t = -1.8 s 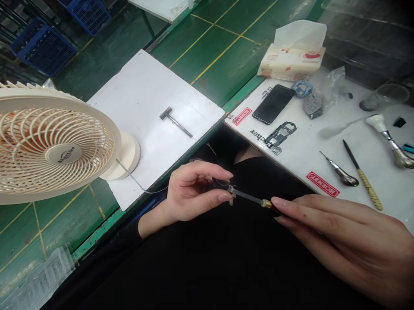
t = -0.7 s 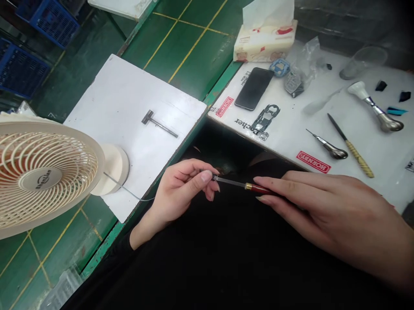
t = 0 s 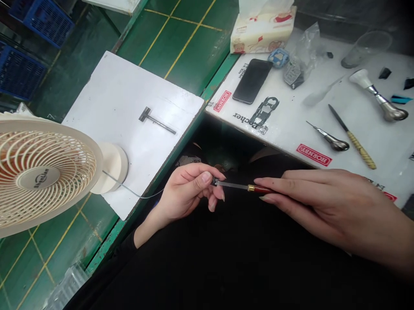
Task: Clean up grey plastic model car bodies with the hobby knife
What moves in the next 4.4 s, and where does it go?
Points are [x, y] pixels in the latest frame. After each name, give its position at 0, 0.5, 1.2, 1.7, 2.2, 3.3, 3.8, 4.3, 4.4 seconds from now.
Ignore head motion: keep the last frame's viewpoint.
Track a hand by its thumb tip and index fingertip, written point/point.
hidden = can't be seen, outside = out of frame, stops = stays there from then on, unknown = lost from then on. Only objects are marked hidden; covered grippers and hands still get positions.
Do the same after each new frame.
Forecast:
red-handled flat file: [250, 188] [258, 186] [261, 185] [276, 157] [254, 164] [255, 206] [334, 130] outside outside
small grey model car body panel: [214, 182] [220, 178] [221, 177] [227, 176] [230, 172] [237, 168] [269, 150] [364, 133] [378, 134]
small black plastic insert: hidden hidden hidden hidden hidden hidden [253, 163] [293, 137] [286, 134]
left hand: [213, 173]/[223, 178] [218, 171]/[230, 175] [212, 167]/[229, 171] [216, 170]/[225, 171] [222, 165]/[225, 165] [237, 174]/[232, 157] [253, 173]/[250, 148] [294, 145]/[289, 137] [287, 138]/[288, 137]
right hand: [270, 192]/[256, 187] [276, 193]/[262, 186] [280, 192]/[263, 183] [253, 178]/[255, 174] [239, 173]/[239, 188] [251, 178]/[237, 167] [274, 153]/[272, 149] [373, 138]/[373, 139] [391, 137]/[383, 140]

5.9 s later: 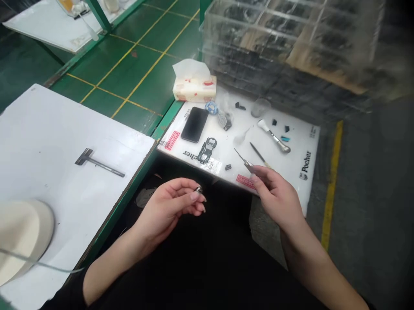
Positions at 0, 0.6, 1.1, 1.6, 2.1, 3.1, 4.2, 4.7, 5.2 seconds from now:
red-handled flat file: [249, 166] [273, 157] stops
silver-handled pointed hobby knife: [257, 168] [257, 168] [227, 195] [180, 217] [182, 215] [249, 212] [209, 212] [206, 210] [210, 217]
small grey model car body panel: [199, 189] [172, 189] [161, 196] [149, 203] [143, 203] [184, 189] [183, 201] [181, 202] [177, 197]
left hand: [204, 193]/[200, 189] [174, 192]/[176, 186] [164, 197]/[164, 197] [151, 204]/[152, 203] [145, 206]/[148, 202] [192, 192]/[190, 187] [186, 205]/[187, 200] [188, 209]/[187, 198] [178, 203]/[179, 194]
right hand: [251, 174]/[250, 168] [252, 172]/[255, 169] [216, 201]/[211, 188] [180, 223]/[147, 217] [175, 218]/[161, 213] [243, 208]/[236, 200] [214, 218]/[203, 216] [213, 217]/[201, 214] [209, 224]/[192, 220]

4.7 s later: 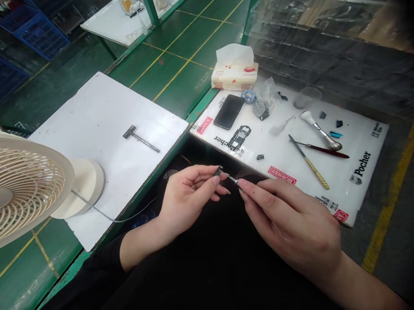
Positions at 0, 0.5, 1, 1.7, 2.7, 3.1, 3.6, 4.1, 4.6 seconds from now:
silver-handled pointed hobby knife: [241, 185] [247, 189] [235, 185] [237, 184] [210, 200] [201, 194] [195, 195] [195, 194] [197, 199]
small grey model car body panel: [219, 171] [213, 169] [207, 171] [204, 169] [197, 192] [192, 180] [183, 178] [182, 181] [183, 184]
left hand: [227, 176]/[223, 170] [214, 174]/[214, 166] [206, 179]/[208, 170] [202, 175]/[206, 169] [202, 197]/[205, 183] [196, 183]/[199, 169] [191, 177]/[191, 169] [190, 179]/[190, 171] [194, 183]/[191, 172]
right hand: [249, 191]/[241, 181] [249, 191]/[231, 186] [241, 194]/[225, 189] [222, 179]/[219, 178] [233, 219]/[215, 202] [219, 220]/[206, 199] [208, 228]/[199, 196] [206, 229]/[197, 200] [210, 232]/[199, 197]

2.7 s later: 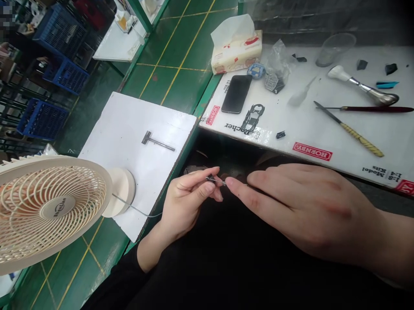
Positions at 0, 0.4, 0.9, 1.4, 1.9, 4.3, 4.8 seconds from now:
silver-handled pointed hobby knife: [225, 183] [215, 180] [208, 181] [209, 180] [211, 184] [227, 190] [226, 190]
small grey model car body panel: [212, 179] [206, 169] [196, 168] [196, 170] [197, 173] hidden hidden
left hand: [217, 183]/[218, 170] [210, 171]/[211, 157] [203, 165]/[203, 159] [202, 168]/[202, 160] [206, 170]/[203, 161] unknown
right hand: [251, 199]/[231, 186] [236, 201]/[221, 184] [226, 210]/[212, 180] [225, 212]/[211, 184] [228, 213]/[212, 182] [235, 214]/[220, 202] [230, 207]/[211, 188]

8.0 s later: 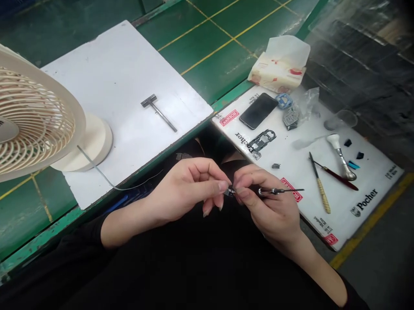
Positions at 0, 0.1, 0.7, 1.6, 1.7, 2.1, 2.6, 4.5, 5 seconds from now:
silver-handled pointed hobby knife: [270, 191] [264, 188] [263, 193] [265, 193] [265, 193] [268, 191] [311, 172] stops
small grey model car body panel: [230, 191] [228, 189] [229, 192] [230, 191] [230, 190] [232, 188] [226, 165] [243, 177] [242, 173]
small black plastic insert: [276, 166] [276, 166] [276, 166] [276, 166] [276, 166] [276, 166] [276, 166] [273, 199] hidden
left hand: [242, 186]/[226, 187] [241, 183]/[225, 185] [241, 187]/[227, 188] [242, 187]/[227, 186] [243, 187]/[228, 187] [241, 182]/[227, 183] [234, 162]/[221, 164] [249, 183]/[247, 173] [246, 178]/[243, 172]
right hand: [235, 187]/[235, 191] [233, 185]/[234, 191] [234, 189]/[235, 194] [234, 187]/[235, 193] [235, 187]/[235, 193] [236, 186]/[236, 190] [303, 171]/[302, 166] [265, 198]/[272, 196] unknown

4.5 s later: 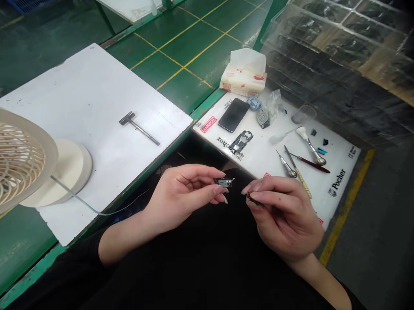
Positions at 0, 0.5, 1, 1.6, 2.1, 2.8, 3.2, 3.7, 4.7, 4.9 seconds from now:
small grey model car body panel: [224, 183] [222, 179] [250, 170] [263, 169] [255, 164] [241, 175] [240, 176] [242, 178] [240, 165] [247, 165]
small black plastic insert: [252, 199] hidden hidden [264, 183] [277, 178] [267, 169] [267, 171] [260, 182] [268, 160] [268, 160]
left hand: [229, 188]/[227, 178] [226, 183]/[223, 178] [249, 178]/[249, 176] [267, 191]/[264, 174] [254, 175]/[258, 169] [242, 175]/[240, 173] [239, 173]/[239, 173] [242, 180]/[242, 177] [245, 164]/[234, 164] [251, 165]/[238, 164]

